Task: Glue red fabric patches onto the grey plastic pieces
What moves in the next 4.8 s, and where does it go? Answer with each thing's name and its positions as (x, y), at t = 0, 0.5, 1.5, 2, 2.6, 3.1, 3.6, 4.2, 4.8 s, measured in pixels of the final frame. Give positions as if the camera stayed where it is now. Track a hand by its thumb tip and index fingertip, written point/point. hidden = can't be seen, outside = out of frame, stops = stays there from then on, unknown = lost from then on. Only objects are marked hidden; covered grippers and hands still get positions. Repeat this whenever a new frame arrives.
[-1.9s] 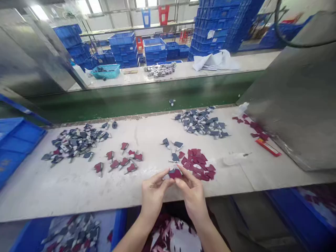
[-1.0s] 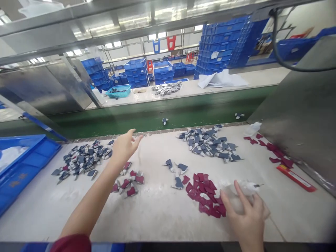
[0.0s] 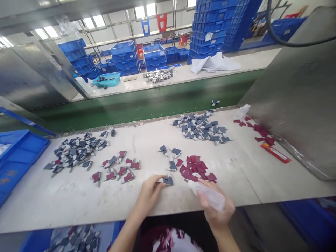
translucent glue bottle: (209, 196) (193, 187) (196, 191) (191, 189) (190, 188) (197, 190) (197, 190) (222, 178) (236, 165)
grey plastic piece: (215, 103) (215, 103) (215, 103) (215, 103) (215, 103) (215, 103) (215, 103) (215, 103) (148, 111)
left hand: (172, 181)/(175, 178) (175, 183)/(178, 178) (175, 183)/(178, 178) (176, 183)/(178, 178) (176, 183)/(178, 178) (175, 184)/(178, 178) (176, 184)/(178, 178) (171, 184)/(172, 170) (154, 113)/(152, 111)
right hand: (205, 187)/(206, 181) (193, 181)/(192, 179) (198, 183)/(197, 183) (191, 184)/(191, 182) (189, 183)/(188, 182) (198, 182)/(198, 184) (197, 181)/(197, 183) (224, 175)/(234, 178) (233, 168)/(266, 170)

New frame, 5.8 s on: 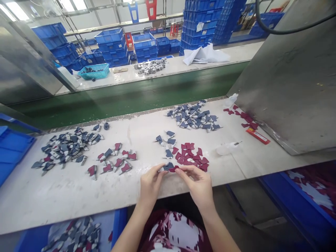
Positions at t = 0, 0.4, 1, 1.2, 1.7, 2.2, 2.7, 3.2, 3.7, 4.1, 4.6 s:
grey plastic piece: (168, 167) (169, 172) (170, 172) (173, 175) (175, 178) (176, 180) (175, 178) (173, 182) (173, 184) (174, 176) (165, 178)
red fabric patch: (174, 169) (174, 171) (174, 172) (175, 178) (175, 183) (176, 185) (176, 183) (176, 180) (174, 183) (174, 178) (164, 181)
left hand: (171, 169)/(173, 164) (174, 177)/(174, 169) (179, 174)/(175, 168) (182, 179)/(177, 172) (184, 182)/(179, 174) (182, 186)/(181, 178) (179, 185)/(179, 178) (176, 182)/(180, 175) (181, 184)/(181, 178) (179, 183)/(179, 173) (169, 180)/(170, 174)
right hand: (183, 168)/(185, 169) (181, 172)/(182, 173) (184, 174)/(183, 177) (183, 177)/(183, 168) (186, 178)/(181, 177) (187, 177)/(180, 174) (181, 179)/(179, 177) (179, 182)/(183, 173) (183, 182)/(179, 184) (185, 181)/(181, 168) (174, 183)/(169, 173)

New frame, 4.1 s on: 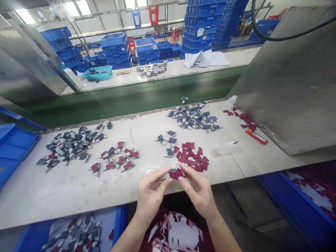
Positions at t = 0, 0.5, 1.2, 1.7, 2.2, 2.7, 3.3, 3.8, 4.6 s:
translucent glue bottle: (226, 148) (226, 148) (226, 148) (228, 152) (229, 173) (185, 173) (184, 172) (186, 172) (182, 172)
grey plastic piece: (175, 172) (167, 175) hidden hidden (111, 165) stops
grey plastic piece: (184, 99) (184, 99) (184, 99) (168, 95) (168, 157) (162, 167) stops
red fabric patch: (176, 174) (166, 177) hidden hidden hidden hidden hidden hidden hidden
left hand: (181, 178)/(180, 168) (171, 176)/(171, 170) (143, 116)/(144, 113) (171, 103)/(169, 100) (166, 162)/(167, 160) (167, 171)/(169, 167) stops
right hand: (187, 177)/(182, 165) (176, 179)/(171, 169) (217, 152)/(221, 148) (222, 153)/(229, 146) (222, 166)/(228, 161) (185, 170)/(185, 166) (184, 170)/(184, 165) (187, 169)/(186, 165) (182, 170)/(182, 167)

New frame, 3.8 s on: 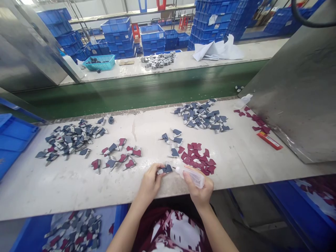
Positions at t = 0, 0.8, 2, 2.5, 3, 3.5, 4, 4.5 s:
translucent glue bottle: (192, 176) (188, 175) (195, 177) (231, 152) stops
grey plastic piece: (166, 169) (166, 169) (166, 169) (166, 167) (164, 162) (172, 167) (174, 171) (175, 174)
red fabric patch: hidden hidden hidden hidden (192, 160) (176, 169) (175, 170) (179, 174)
left hand: (169, 171)/(171, 168) (169, 171)/(172, 168) (169, 171)/(172, 168) (169, 170)/(169, 166) (171, 166)/(166, 162) (179, 170)/(176, 164) (184, 175)/(180, 168) (183, 175)/(179, 165)
right hand: (192, 171)/(191, 167) (187, 173)/(186, 169) (194, 172)/(194, 170) (229, 151)/(246, 147) (196, 157)/(197, 157) (184, 169)/(183, 168) (187, 167)/(187, 169) (187, 172)/(186, 163)

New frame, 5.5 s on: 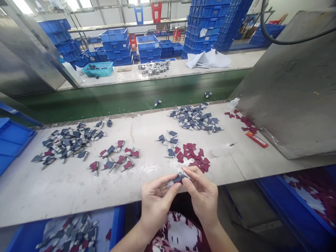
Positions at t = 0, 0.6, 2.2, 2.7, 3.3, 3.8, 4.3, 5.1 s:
translucent glue bottle: (221, 150) (221, 150) (221, 150) (221, 150) (222, 147) (224, 154) (232, 177) (190, 176)
grey plastic piece: (178, 178) (177, 174) hidden hidden hidden hidden (125, 154) (125, 154)
grey plastic piece: (158, 102) (158, 102) (158, 102) (123, 104) hidden hidden (167, 165) (168, 168)
grey plastic piece: (208, 94) (208, 94) (208, 94) (208, 94) (171, 89) (176, 110) (165, 133) (165, 133)
red fabric patch: (182, 181) hidden hidden hidden hidden hidden hidden (125, 155)
left hand: (187, 183)/(185, 174) (184, 181)/(183, 170) (124, 154)/(130, 149) (138, 104)/(134, 100) (173, 99)/(168, 101) (179, 118)/(175, 125) (170, 169)/(173, 163) (173, 172)/(171, 172)

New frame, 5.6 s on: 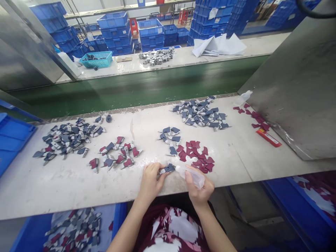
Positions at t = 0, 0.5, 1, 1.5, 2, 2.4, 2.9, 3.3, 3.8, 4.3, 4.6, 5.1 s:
translucent glue bottle: (191, 175) (195, 180) (190, 180) (187, 178) (190, 179) (196, 178) (228, 166) (234, 150) (235, 153) stops
grey plastic piece: (169, 169) (168, 169) (167, 169) (167, 169) (168, 169) (168, 169) (168, 169) (165, 169) (169, 199) (167, 174) (170, 174) (170, 177)
red fabric patch: hidden hidden hidden hidden hidden hidden hidden hidden (182, 155) (173, 173) (171, 174) (173, 176)
left hand: (174, 170)/(172, 171) (173, 170)/(172, 170) (174, 171)/(172, 170) (174, 171)/(172, 170) (175, 171)/(172, 170) (174, 171)/(172, 170) (173, 170)/(172, 168) (169, 171)/(168, 169) (172, 199)/(171, 194) (173, 174)/(172, 166) (175, 177)/(175, 169) (179, 177)/(175, 169)
right hand: (193, 170)/(193, 168) (197, 174)/(196, 172) (191, 174)/(191, 172) (189, 172)/(188, 169) (192, 173)/(190, 172) (199, 172)/(199, 173) (231, 161)/(235, 161) (231, 150)/(248, 142) (187, 154)/(192, 155) (184, 174)/(181, 163) (181, 175)/(182, 176) (186, 176)/(183, 177)

